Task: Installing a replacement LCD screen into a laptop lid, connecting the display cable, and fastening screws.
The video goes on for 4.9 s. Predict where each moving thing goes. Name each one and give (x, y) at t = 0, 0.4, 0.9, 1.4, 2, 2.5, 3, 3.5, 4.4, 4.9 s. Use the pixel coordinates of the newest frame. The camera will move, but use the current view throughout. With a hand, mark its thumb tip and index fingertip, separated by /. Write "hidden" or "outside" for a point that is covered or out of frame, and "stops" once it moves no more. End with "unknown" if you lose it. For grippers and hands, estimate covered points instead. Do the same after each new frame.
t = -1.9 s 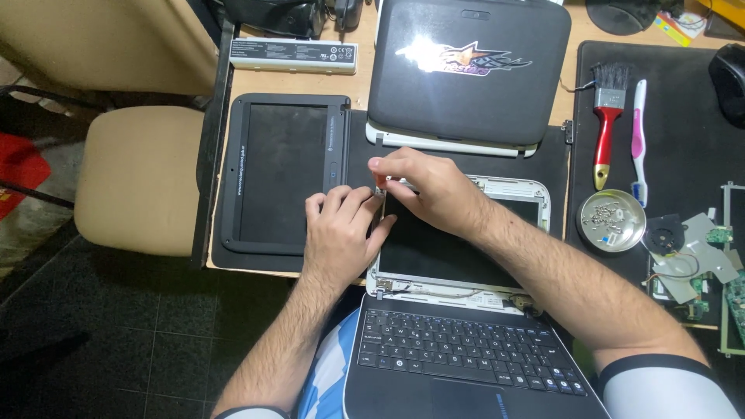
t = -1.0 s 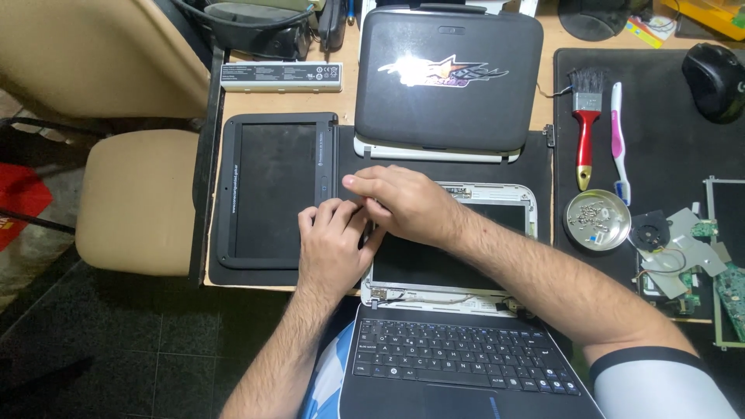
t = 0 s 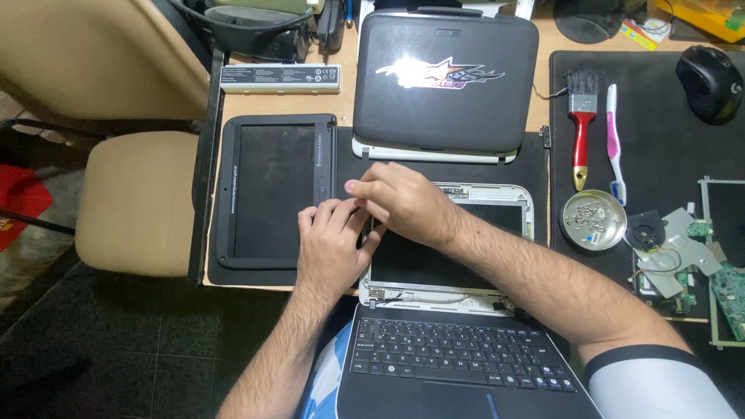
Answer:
red-orange screwdriver: hidden hidden hidden hidden hidden (398, 234) (599, 267) (598, 270) (608, 268) (593, 266)
right hand: (360, 197)/(351, 189) (357, 198)/(349, 189) (358, 198)/(354, 186) (361, 197)/(352, 190) (359, 196)/(344, 184) (406, 233)/(381, 234) (575, 271)/(617, 262) (577, 268)/(610, 268) (551, 286)/(559, 279) (549, 274)/(548, 266)

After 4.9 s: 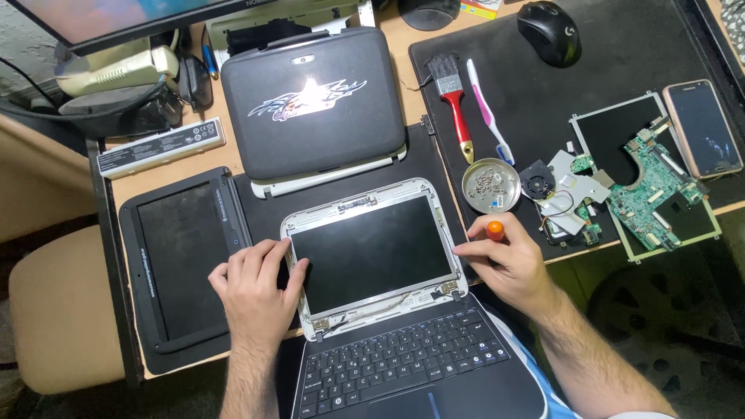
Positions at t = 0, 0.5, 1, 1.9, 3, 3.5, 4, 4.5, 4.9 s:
red-orange screwdriver: (495, 233) (492, 226) (492, 228) (524, 229) (561, 236) (550, 225) (530, 234) (480, 232) (485, 224)
black laptop screen bezel: (190, 260) (181, 259) (180, 257) (176, 253) stops
left hand: (304, 259)/(286, 243) (290, 264)/(271, 245) (254, 290)/(244, 272) (266, 286)/(266, 276) (307, 286)/(290, 295) (302, 284)/(295, 300) (245, 303)/(248, 260) (278, 308)/(272, 299) (259, 287)/(224, 299)
right hand: (463, 253)/(457, 246) (475, 245)/(455, 244) (479, 242)/(460, 229) (507, 230)/(505, 212) (544, 228)/(542, 231) (532, 214)/(552, 209) (520, 240)/(517, 255) (483, 247)/(495, 209) (489, 231)/(500, 231)

